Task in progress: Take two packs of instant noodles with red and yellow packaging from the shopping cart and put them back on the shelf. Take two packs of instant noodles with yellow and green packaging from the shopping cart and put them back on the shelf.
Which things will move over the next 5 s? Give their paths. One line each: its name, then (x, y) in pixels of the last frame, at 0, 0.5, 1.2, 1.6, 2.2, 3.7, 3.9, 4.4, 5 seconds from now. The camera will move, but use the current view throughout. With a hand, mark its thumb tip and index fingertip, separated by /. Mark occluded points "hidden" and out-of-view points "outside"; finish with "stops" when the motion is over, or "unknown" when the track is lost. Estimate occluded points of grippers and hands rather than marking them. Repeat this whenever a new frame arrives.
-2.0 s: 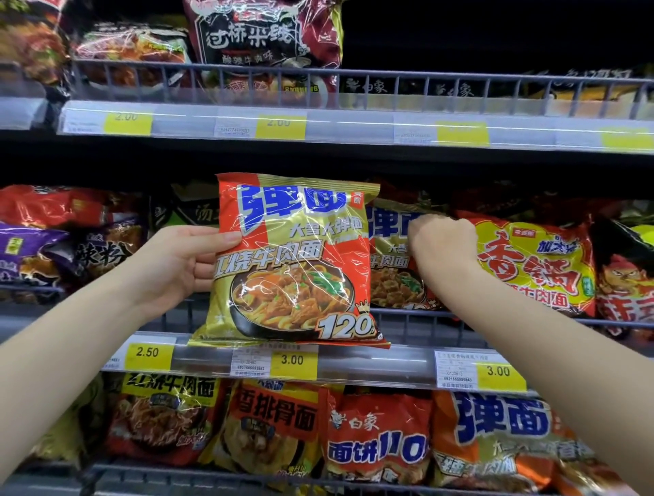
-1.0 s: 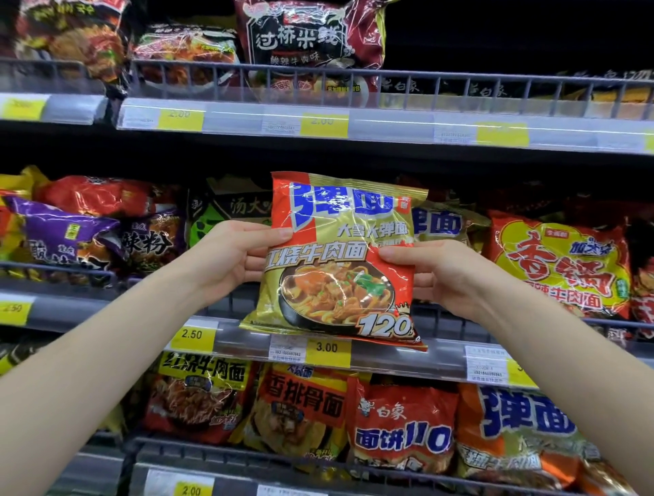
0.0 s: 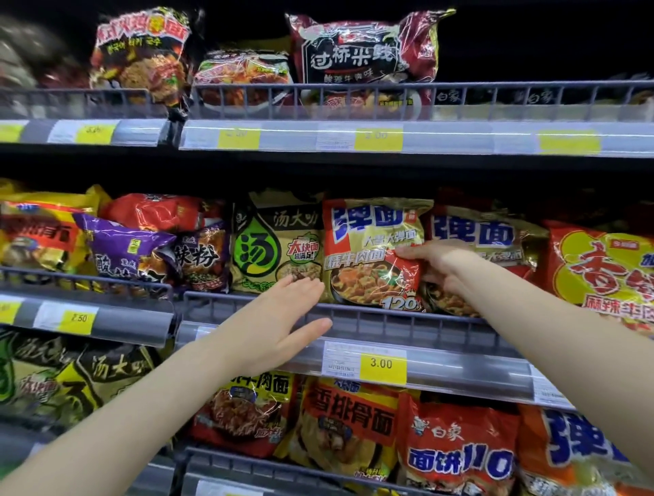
left hand: (329, 321)/(330, 275) (328, 317)/(331, 276) (332, 334)/(331, 276) (302, 330)/(306, 266) outside unknown
right hand: (391, 252)/(404, 251) (388, 260)/(416, 266) (376, 307)/(383, 250) (313, 349)/(309, 266) (141, 191)/(136, 163) unknown

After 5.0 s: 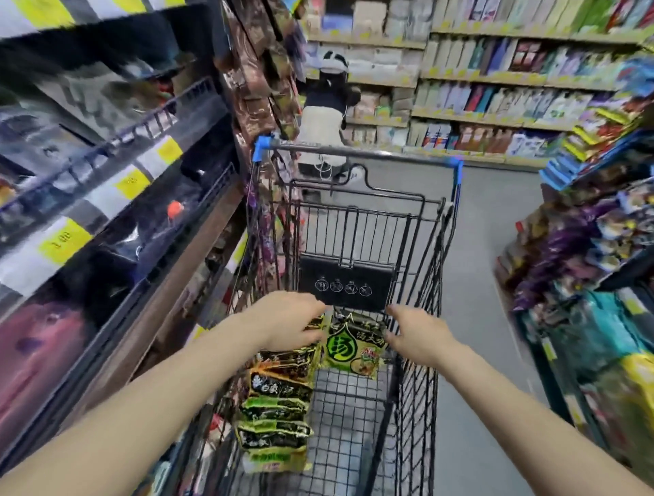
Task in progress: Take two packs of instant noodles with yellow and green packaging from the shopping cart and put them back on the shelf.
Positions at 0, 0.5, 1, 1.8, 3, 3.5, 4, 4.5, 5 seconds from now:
yellow noodle pack with green drop logo: (354, 346) (354, 346) (357, 348) (372, 336) (386, 306) (402, 296) (488, 304) outside hidden
yellow noodle pack with yellow drop logo: hidden hidden (342, 304) (342, 304) (354, 325) (347, 307) (346, 295) (508, 278) hidden
left hand: (329, 327)/(328, 304) (328, 327)/(334, 312) (329, 329)/(334, 316) (334, 338)/(336, 327) (349, 340)/(346, 333) (338, 313)/(331, 309) (315, 284)/(306, 279) (343, 194)/(330, 180) unknown
right hand: (381, 330)/(385, 311) (370, 348)/(377, 344) (362, 356)/(379, 353) (381, 329)/(387, 324) (396, 305)/(400, 302) (417, 293)/(421, 285) (521, 296)/(535, 284) unknown

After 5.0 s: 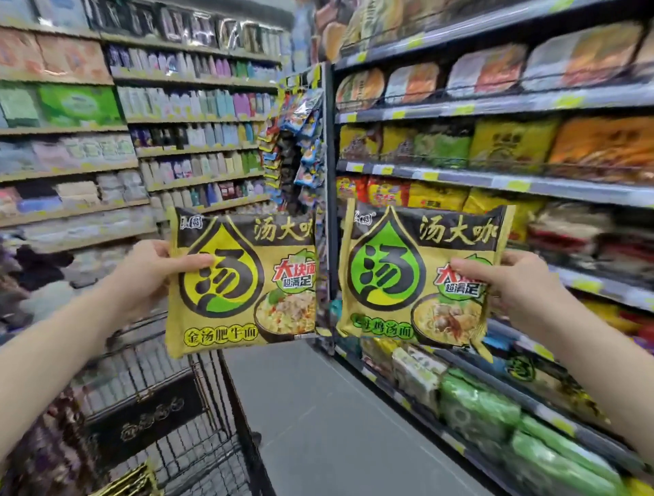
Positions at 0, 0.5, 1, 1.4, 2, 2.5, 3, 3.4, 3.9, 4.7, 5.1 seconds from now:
yellow noodle pack with green drop logo: (421, 276) outside hidden outside outside outside outside outside outside outside outside
yellow noodle pack with yellow drop logo: (247, 278) (610, 324) outside outside outside outside outside outside outside outside outside
left hand: (214, 265)/(215, 262) (569, 288)/(543, 280) outside outside outside outside outside outside outside outside outside
right hand: (448, 265)/(456, 258) outside unknown

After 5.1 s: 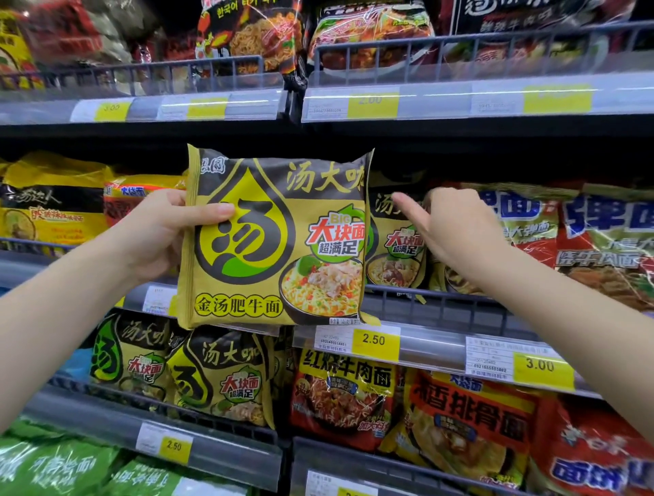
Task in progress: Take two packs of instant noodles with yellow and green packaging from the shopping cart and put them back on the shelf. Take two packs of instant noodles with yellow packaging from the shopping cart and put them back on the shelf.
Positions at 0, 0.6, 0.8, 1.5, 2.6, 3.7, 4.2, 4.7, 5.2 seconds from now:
yellow noodle pack with yellow drop logo: (276, 239) (318, 236) (344, 218) (374, 225) (361, 239) (361, 239) (361, 239) hidden hidden
left hand: (237, 221)/(249, 216) (277, 209)/(289, 215) (258, 173)/(283, 205) (304, 318)/(313, 265) (309, 330)/(313, 265) (177, 165)/(202, 160) unknown
right hand: (391, 191)/(438, 227) (365, 235)/(367, 236) (389, 218)/(382, 220) (396, 224)/(411, 223) (404, 248)/(405, 188) (292, 165)/(294, 162) outside unknown

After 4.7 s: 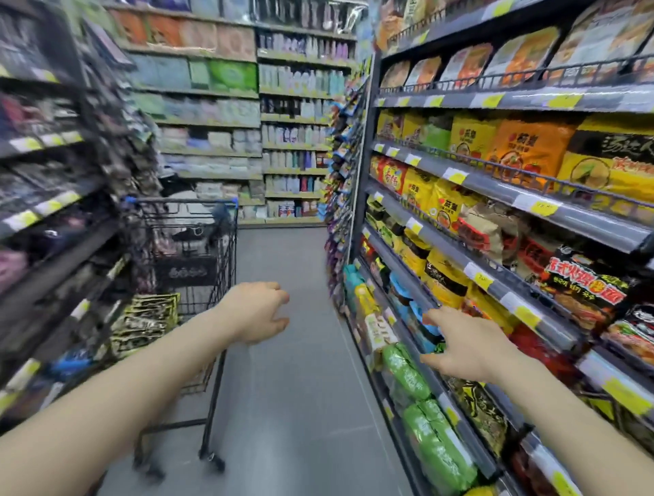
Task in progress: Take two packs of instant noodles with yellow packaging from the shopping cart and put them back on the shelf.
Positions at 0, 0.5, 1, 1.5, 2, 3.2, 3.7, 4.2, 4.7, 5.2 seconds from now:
yellow and black chicken soup noodle pack: hidden hidden (141, 354) (141, 354) (141, 354) (141, 354) (139, 353) (161, 305) (176, 297) (175, 297)
left hand: (291, 316)/(290, 295) (85, 331)/(89, 316) (14, 281)/(21, 277) (70, 244)/(73, 234) (79, 238)/(83, 232) (110, 314)/(112, 316) (110, 317)/(110, 319) (123, 328)/(121, 329) (131, 345)/(122, 348) (133, 347)/(118, 349)
right hand: (410, 350)/(415, 307) (221, 327)/(229, 291) (138, 276)/(153, 255) (152, 240)/(156, 223) (142, 231)/(146, 218) (153, 348)/(171, 340) (138, 355)/(149, 350) (162, 305)/(166, 305) (178, 297)/(182, 297) (177, 298)/(180, 296)

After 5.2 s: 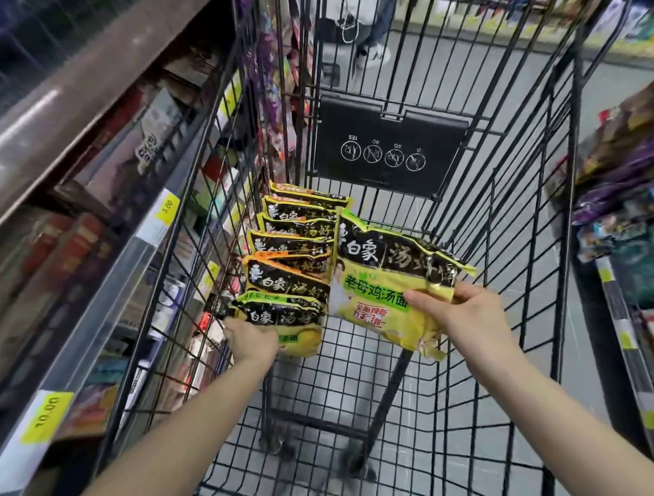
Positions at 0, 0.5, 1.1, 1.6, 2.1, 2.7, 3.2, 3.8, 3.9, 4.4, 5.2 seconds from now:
yellow and black chicken soup noodle pack: (393, 286) (388, 292) (395, 296) (427, 282) (591, 210) hidden hidden hidden hidden hidden hidden
yellow and black chicken soup noodle pack: (280, 324) (284, 325) (293, 326) (303, 335) (294, 254) hidden hidden hidden hidden hidden hidden
left hand: (268, 334)/(238, 326) (277, 338)/(242, 317) (274, 333)/(253, 313) (290, 332)/(271, 309) (251, 261)/(235, 227) unknown
right hand: (404, 295)/(411, 287) (398, 301)/(406, 296) (403, 305)/(409, 299) (441, 293)/(445, 285) outside/(611, 224) unknown

